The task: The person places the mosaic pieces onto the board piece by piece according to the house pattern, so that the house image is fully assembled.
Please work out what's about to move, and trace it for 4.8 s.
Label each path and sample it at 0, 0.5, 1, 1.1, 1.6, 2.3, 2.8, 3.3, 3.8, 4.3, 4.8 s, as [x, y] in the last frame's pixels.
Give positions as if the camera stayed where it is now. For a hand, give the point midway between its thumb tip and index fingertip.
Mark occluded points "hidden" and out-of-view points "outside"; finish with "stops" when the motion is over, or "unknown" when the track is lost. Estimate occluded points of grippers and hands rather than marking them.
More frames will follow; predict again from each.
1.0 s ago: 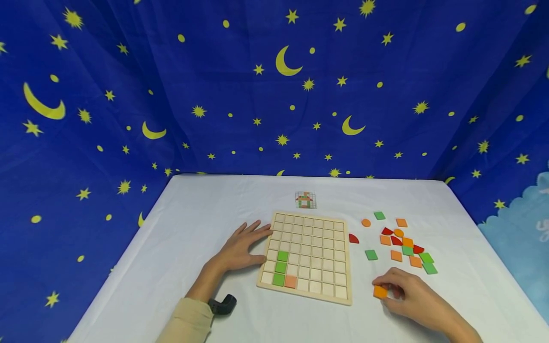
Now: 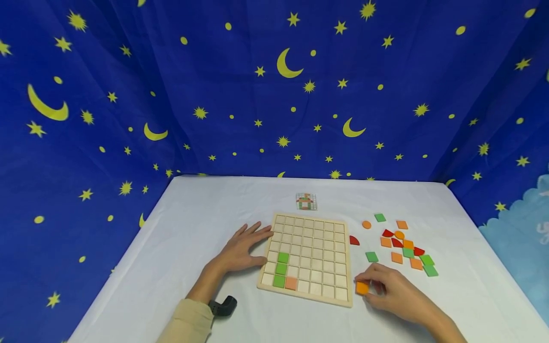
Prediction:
orange square tile: [362, 288] [353, 288] [341, 288] [338, 288] [328, 287] [316, 285] [307, 285] stops
right hand: [357, 289] [349, 289] [337, 290] [334, 290] [324, 289] [312, 287] [303, 286] [299, 287] [299, 288] [307, 286] [323, 276]

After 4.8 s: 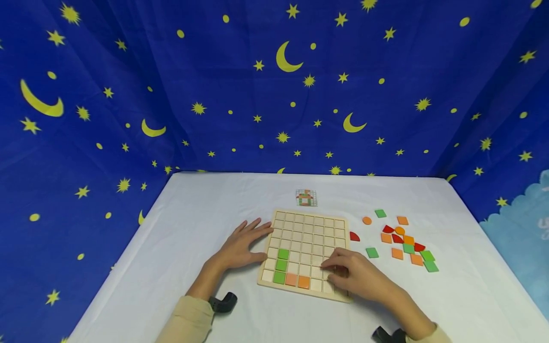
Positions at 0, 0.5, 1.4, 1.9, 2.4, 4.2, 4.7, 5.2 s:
green square tile: [372, 252] [372, 252] [372, 252] [372, 254] [366, 259] [329, 275] [320, 281] [316, 284]
right hand: [323, 273] [341, 262] [368, 256] [369, 256] [362, 261] [326, 277] [317, 284] [312, 287]

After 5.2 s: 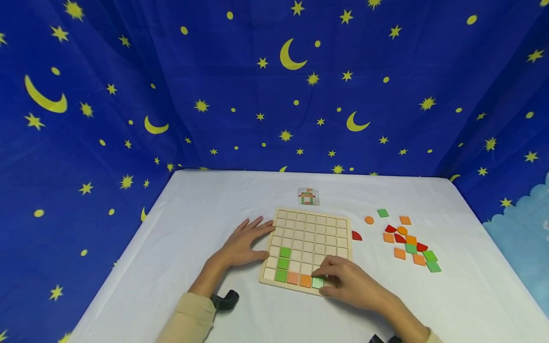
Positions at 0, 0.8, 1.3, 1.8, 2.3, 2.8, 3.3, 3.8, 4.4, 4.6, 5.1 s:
green square tile: [383, 212] [383, 212] [383, 212] [383, 212] [383, 212] [383, 214] [382, 214] [382, 215] [380, 216] [379, 217] [374, 220]
right hand: [314, 286] [323, 273] [352, 243] [372, 227] [381, 216] [382, 215] [383, 215] [383, 217] [381, 218] [379, 218] [375, 221]

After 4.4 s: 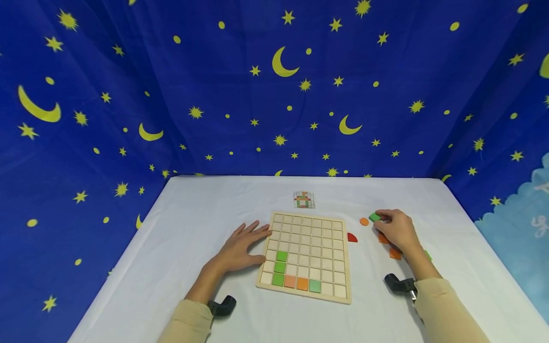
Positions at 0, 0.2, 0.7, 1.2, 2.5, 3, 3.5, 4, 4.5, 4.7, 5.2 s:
green square tile: [374, 217] [373, 218] [369, 221] [362, 225] [344, 236] [339, 240] [336, 245] [329, 251] [323, 258] [320, 260] [318, 264]
right hand: [376, 219] [374, 219] [369, 223] [362, 226] [343, 237] [339, 241] [335, 246] [328, 252] [321, 260] [319, 261] [317, 266]

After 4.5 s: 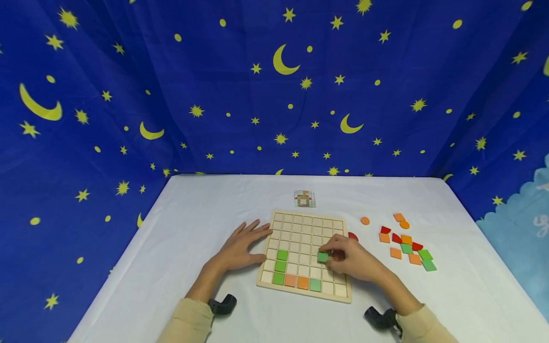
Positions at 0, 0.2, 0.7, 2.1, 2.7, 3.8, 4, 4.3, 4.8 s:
green square tile: [323, 257] [321, 259] [319, 263] [316, 272] stops
right hand: [321, 259] [319, 260] [317, 265] [313, 273] [318, 268] [354, 257] [362, 256] [372, 253] [385, 246]

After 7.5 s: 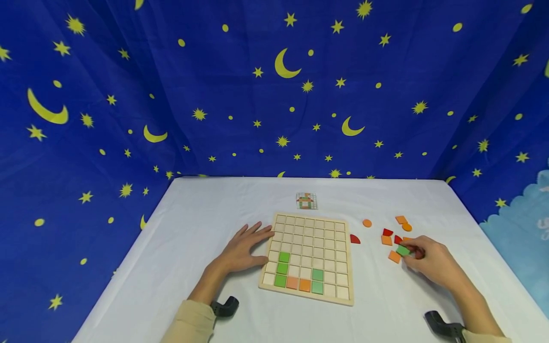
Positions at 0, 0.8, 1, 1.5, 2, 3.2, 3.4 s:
green square tile: [403, 251] [381, 250] [374, 251] [355, 257] [346, 260] [325, 262] [322, 262]
right hand: [401, 253] [381, 251] [373, 252] [354, 258] [343, 261] [322, 262] [320, 262]

